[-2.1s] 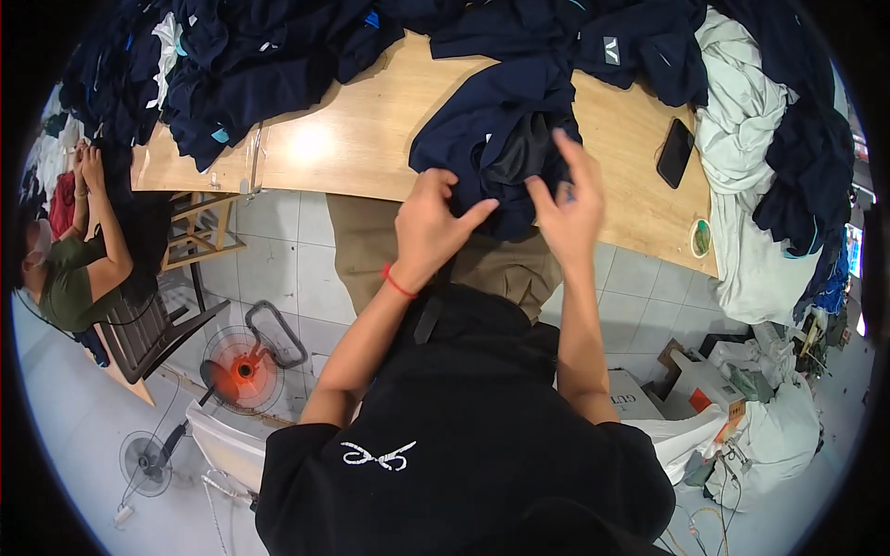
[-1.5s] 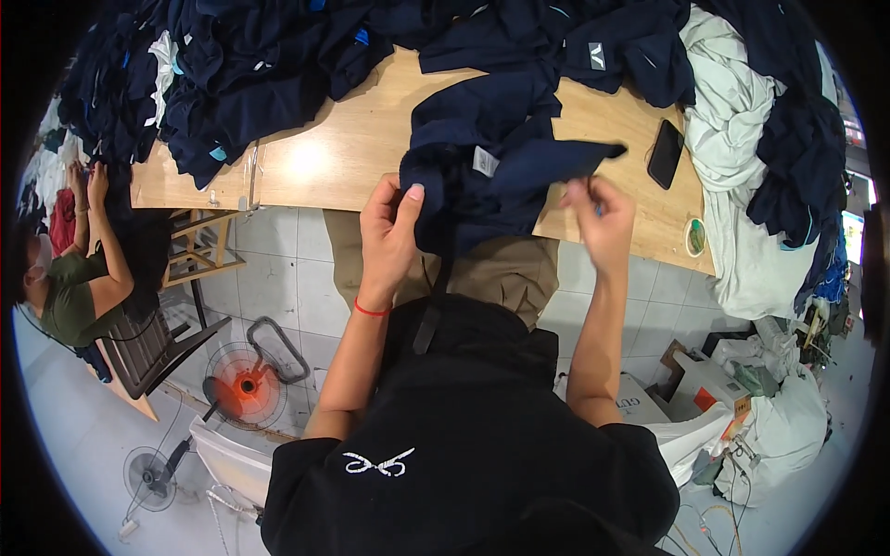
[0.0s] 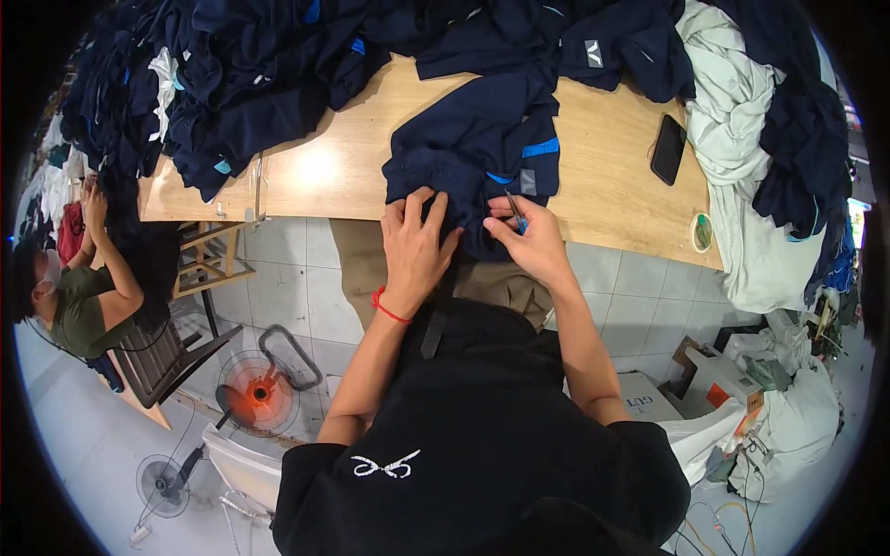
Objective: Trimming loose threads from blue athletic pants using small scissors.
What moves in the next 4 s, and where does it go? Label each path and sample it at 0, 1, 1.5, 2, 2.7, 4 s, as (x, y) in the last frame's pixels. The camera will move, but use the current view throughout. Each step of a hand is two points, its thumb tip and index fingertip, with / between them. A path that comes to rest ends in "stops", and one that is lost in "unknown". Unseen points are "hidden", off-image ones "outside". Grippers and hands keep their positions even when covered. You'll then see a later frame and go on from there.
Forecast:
navy athletic shorts with blue stripes: (473, 164) (450, 154) (511, 155) (499, 154) (473, 162) (488, 161)
small blue-handled thread snips: (516, 213) (571, 237) (621, 217) (514, 226) (527, 212) (542, 189)
left hand: (455, 229)/(444, 196) (468, 176)/(398, 129) (434, 180)/(406, 160) (415, 179)/(431, 157) (394, 208)/(410, 146) (488, 227)/(483, 215)
right hand: (487, 223)/(491, 205) (548, 212)/(549, 190) (615, 203)/(617, 182) (501, 226)/(505, 200) (490, 216)/(490, 201) (504, 188)/(515, 188)

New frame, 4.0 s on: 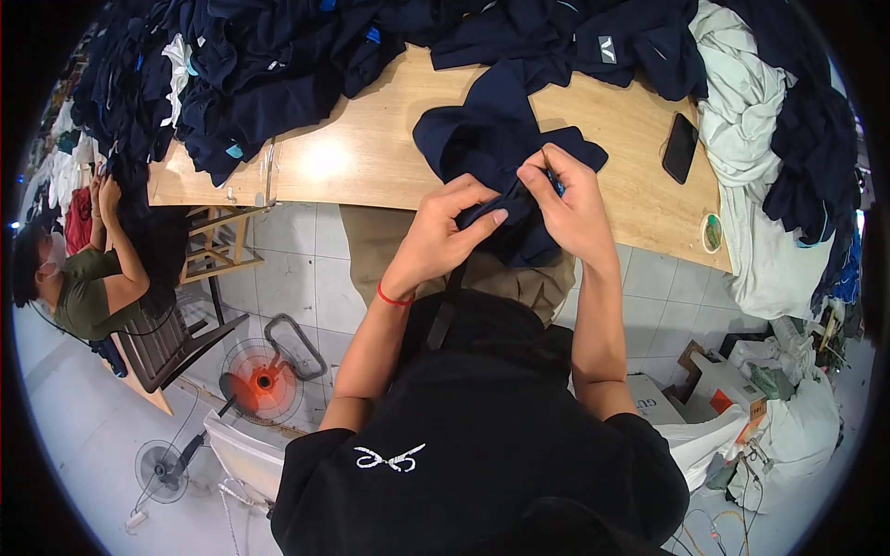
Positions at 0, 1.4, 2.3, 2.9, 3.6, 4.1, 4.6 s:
navy athletic shorts with blue stripes: (501, 150) (492, 150) (493, 162) (495, 157) (495, 142) (483, 169) (507, 164)
small blue-handled thread snips: (553, 179) (548, 236) (573, 231) (527, 204) (500, 188) (553, 204) (554, 181)
left hand: (499, 216)/(495, 204) (484, 210)/(478, 196) (464, 179)/(457, 170) (462, 189)/(460, 188) (471, 205)/(464, 205) (374, 168)/(376, 170) (450, 159)/(436, 126)
right hand: (517, 176)/(527, 178) (511, 210)/(519, 211) (537, 204)/(534, 210) (514, 208)/(524, 193) (477, 189)/(506, 170) (517, 194)/(526, 202) (540, 183)/(547, 173)

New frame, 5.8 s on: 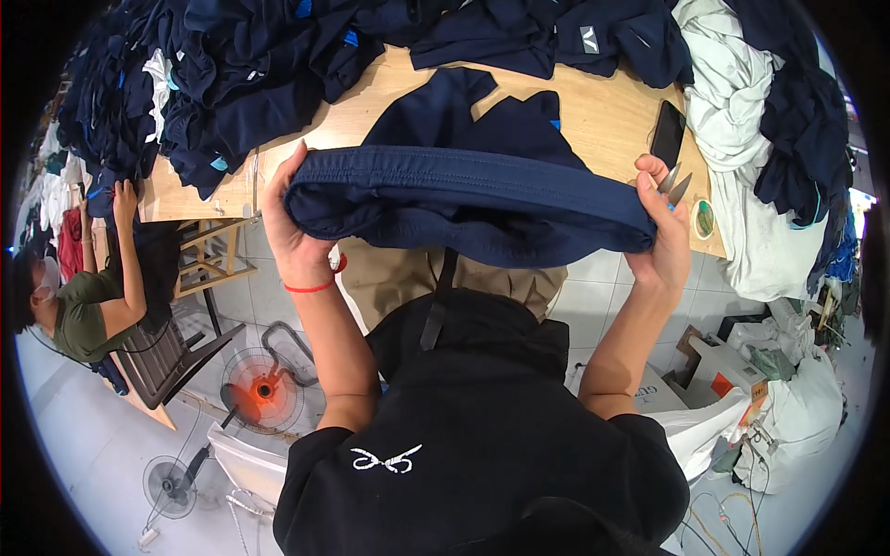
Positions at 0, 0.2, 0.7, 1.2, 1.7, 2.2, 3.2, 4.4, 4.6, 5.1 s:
navy athletic shorts with blue stripes: (473, 183) (466, 186) (471, 178) (472, 172) (468, 144) (505, 152) (485, 186) (434, 145) (432, 146) (436, 170)
small blue-handled thread snips: (673, 190) (672, 186) (686, 181) (662, 176) (508, 196) (627, 149) (632, 161) (530, 169) (494, 212) (512, 179)
left hand: (295, 152)/(307, 150) (293, 160)/(306, 152) (332, 177)/(333, 194) (370, 181)/(369, 137) (428, 160)/(428, 157) (424, 166)/(422, 161) (379, 154)/(388, 184) (455, 185)/(429, 187) (406, 174)/(405, 173) (412, 187)/(422, 153)
right hand: (641, 177)/(639, 164) (647, 174)/(641, 159) (661, 178)/(661, 156) (612, 170)/(637, 135) (473, 190)/(487, 170) (587, 131)/(583, 138) (601, 142)/(594, 141) (508, 157)/(502, 151) (469, 205)/(465, 202) (466, 176)/(478, 157)

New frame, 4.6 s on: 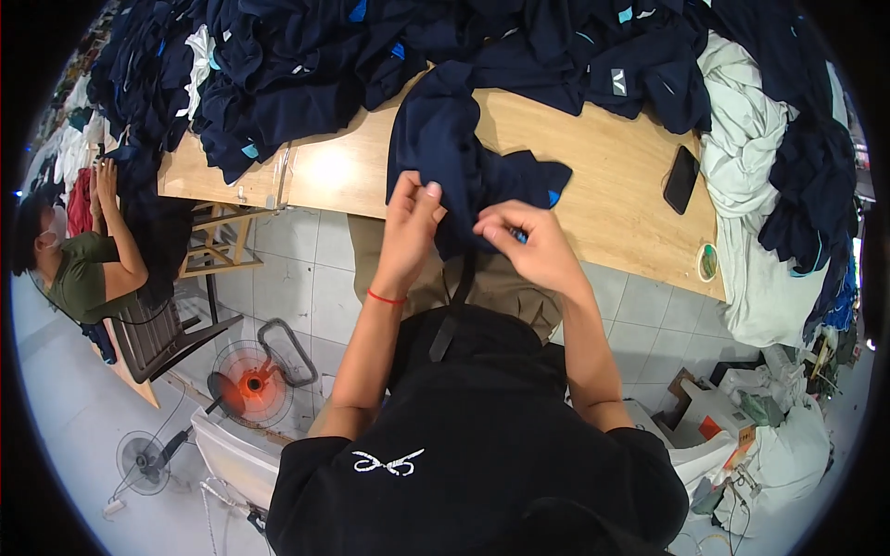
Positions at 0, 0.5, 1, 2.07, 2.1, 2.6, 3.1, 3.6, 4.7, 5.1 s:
navy athletic shorts with blue stripes: (466, 164) (470, 186) (509, 188) (530, 192) (531, 193) (528, 191) (490, 178) (470, 157) stops
small blue-handled thread snips: (516, 234) (539, 204) (607, 193) (661, 172) (659, 176) (607, 217) (681, 155) (594, 249) (520, 233) (594, 241)
left hand: (438, 187)/(437, 186) (446, 199)/(457, 169) (449, 207)/(438, 198) (455, 222)/(452, 210) (453, 227)/(449, 215) (476, 206)/(470, 191) (352, 132)/(347, 124) (484, 244)/(480, 221) (442, 238)/(440, 212) (444, 235)/(444, 210)
right hand: (494, 224)/(490, 221) (498, 196)/(510, 180) (578, 170)/(573, 193) (653, 146)/(652, 150) (649, 156)/(649, 159) (586, 204)/(594, 211) (665, 137)/(663, 137) (573, 239)/(582, 228) (507, 228)/(523, 221) (581, 223)/(580, 208)

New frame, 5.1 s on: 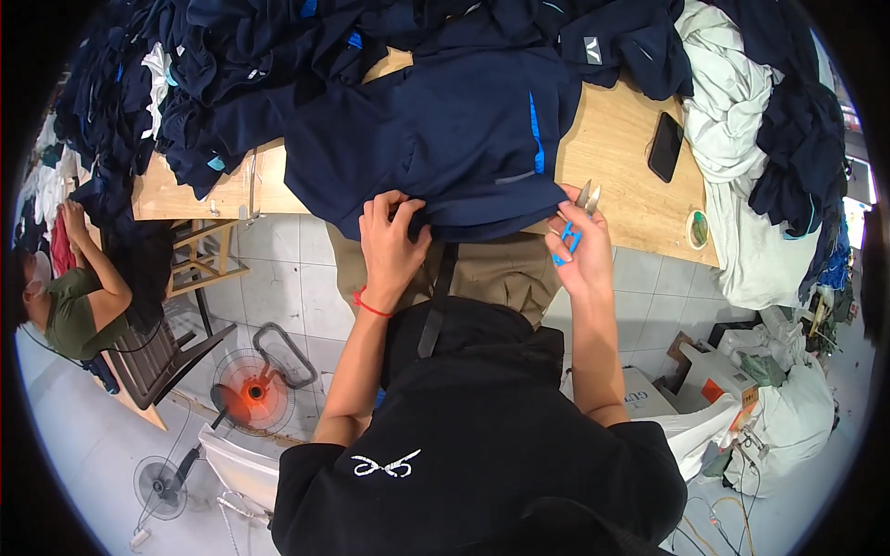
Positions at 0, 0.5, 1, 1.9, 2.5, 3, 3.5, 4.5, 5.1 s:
navy athletic shorts with blue stripes: (438, 139) (437, 142) (439, 148) (443, 164) (438, 152) (438, 151) stops
small blue-handled thread snips: (577, 220) (592, 212) (570, 217) (634, 211) (624, 197) (550, 226) (513, 246) (502, 239) (499, 234)
left hand: (420, 228)/(417, 202) (430, 219)/(425, 210) (424, 212)/(422, 208) (372, 194)/(381, 191) (456, 227)/(458, 210) (464, 218)/(467, 195) (462, 218)/(457, 197) stops
right hand: (563, 203)/(560, 187) (565, 198)/(568, 199) (554, 195)/(543, 197) (633, 193)/(621, 191) (618, 177)/(608, 177) (536, 226)/(537, 202) (487, 242)/(507, 224) (477, 238)/(496, 230) (477, 234)/(496, 228)

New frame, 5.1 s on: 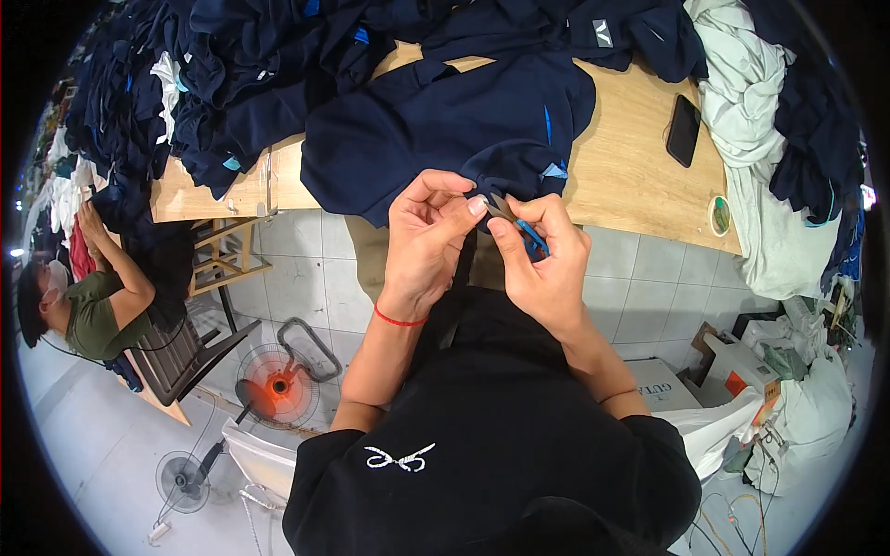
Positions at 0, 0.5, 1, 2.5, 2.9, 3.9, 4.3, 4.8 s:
navy athletic shorts with blue stripes: (452, 133) (451, 135) (450, 135) (454, 141) (449, 134) (445, 135) (425, 140) (433, 141)
small blue-handled thread snips: (515, 221) (518, 224) (520, 225) (641, 177) (587, 202) (589, 207) (530, 250) (551, 237)
left hand: (476, 205)/(466, 183) (477, 204)/(467, 182) (477, 202)/(465, 181) (376, 153)/(362, 128) (437, 219)/(443, 222) (455, 178)/(464, 171) (401, 177)/(393, 148) (465, 199)/(438, 152)
right hand: (492, 221)/(512, 214) (494, 218)/(511, 215) (496, 222)/(514, 216) (628, 178)/(629, 175) (561, 181)/(560, 175) (548, 192)/(557, 183) (487, 228)/(501, 222) (525, 215)/(521, 195)

